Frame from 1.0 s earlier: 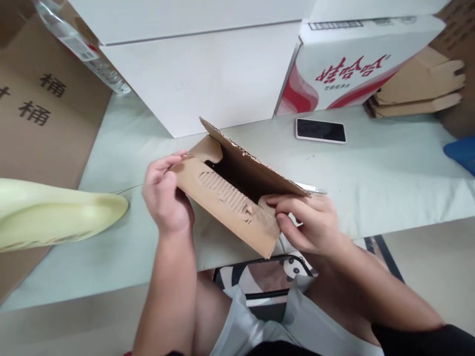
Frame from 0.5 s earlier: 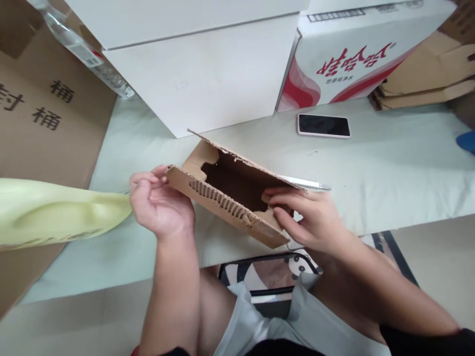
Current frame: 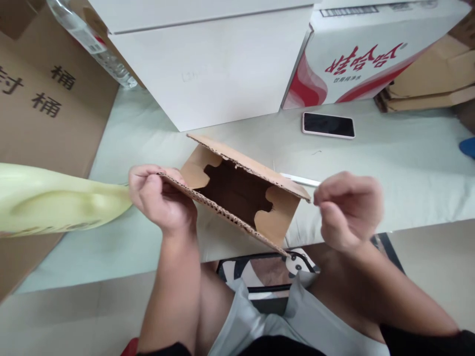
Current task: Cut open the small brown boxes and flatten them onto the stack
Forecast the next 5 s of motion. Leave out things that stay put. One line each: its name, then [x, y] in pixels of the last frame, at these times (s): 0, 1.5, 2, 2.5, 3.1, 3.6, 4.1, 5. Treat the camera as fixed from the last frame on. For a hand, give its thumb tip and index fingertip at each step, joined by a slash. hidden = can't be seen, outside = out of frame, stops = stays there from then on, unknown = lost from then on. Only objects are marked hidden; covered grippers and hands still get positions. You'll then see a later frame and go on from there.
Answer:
small brown cardboard box: [236, 196] [232, 151] [238, 150] [251, 184] [248, 190] stops
white utility knife: [301, 180] [301, 180] [301, 180] [301, 180] [294, 179] [399, 155] [384, 192] [345, 283]
left hand: [162, 178]/[159, 176] [183, 161]/[206, 168] [185, 170]/[222, 172] [222, 172]/[214, 165] [219, 180]/[234, 164] stops
right hand: [309, 202]/[310, 201] [280, 223]/[273, 193] [292, 210]/[279, 184] [285, 194]/[269, 178] [295, 181]/[290, 173] [344, 178]/[351, 153] unknown

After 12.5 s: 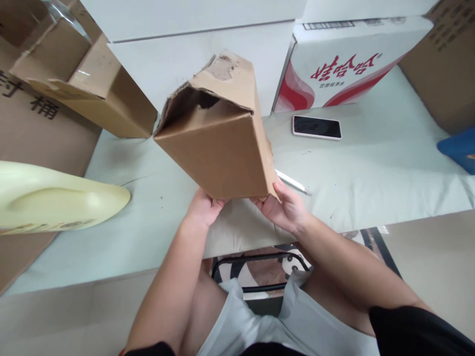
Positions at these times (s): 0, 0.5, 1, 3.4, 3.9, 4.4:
small brown cardboard box: [219, 133] [236, 144] [258, 153] [256, 210] [252, 213] [241, 202]
left hand: [217, 175]/[216, 176] [200, 168]/[199, 162] [211, 168]/[208, 175] unknown
right hand: [270, 184]/[261, 168] [281, 175]/[279, 164] [288, 170]/[286, 159] [294, 186]/[291, 172] [286, 187]/[290, 190] [304, 160]/[291, 172]

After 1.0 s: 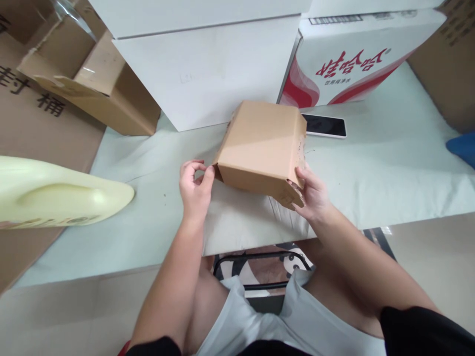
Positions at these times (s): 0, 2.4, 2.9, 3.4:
small brown cardboard box: [261, 150] [259, 208] [255, 211] [244, 200]
right hand: [292, 168]/[289, 158] [298, 185]/[295, 170] [290, 185]/[293, 188] [308, 158]/[295, 170]

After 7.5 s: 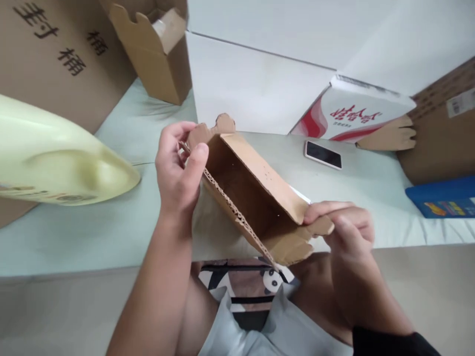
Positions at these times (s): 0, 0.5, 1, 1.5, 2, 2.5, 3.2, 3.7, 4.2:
white utility knife: [300, 195] [300, 195] hidden hidden hidden hidden hidden hidden [310, 177]
small brown cardboard box: [251, 198] [253, 203] [257, 185] [255, 183] [260, 185] [252, 163] [261, 173] [258, 179] [262, 179]
left hand: [202, 143]/[192, 129] [220, 155]/[216, 148] [210, 141]/[215, 147] [242, 152]/[227, 137] [236, 158]/[245, 152] [204, 141]/[216, 146] [245, 172]/[238, 179] [258, 174]/[260, 159] [262, 174]/[262, 160]
right hand: [332, 218]/[319, 245] [344, 247]/[338, 255] [303, 220]/[294, 202] [301, 220]/[302, 189] [303, 221]/[301, 195] [313, 206]/[304, 171] [315, 200]/[298, 186] [297, 190]/[292, 179] [306, 181]/[307, 180]

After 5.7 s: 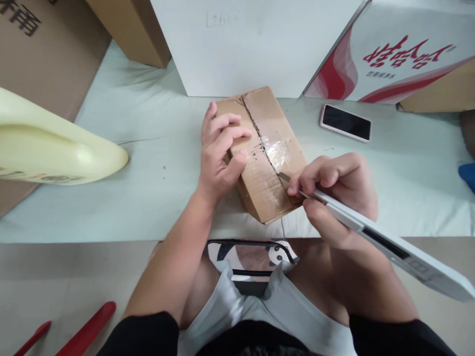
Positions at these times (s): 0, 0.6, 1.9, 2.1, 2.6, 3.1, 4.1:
white utility knife: [375, 233] [373, 236] [383, 242] [380, 245] [383, 247] [383, 250] [380, 251]
right hand: [292, 200]/[327, 197] [293, 203]/[316, 200] [302, 212]/[326, 210] [303, 215]/[321, 211] [302, 215]/[326, 213] [303, 216]/[324, 214] [303, 217]/[320, 214]

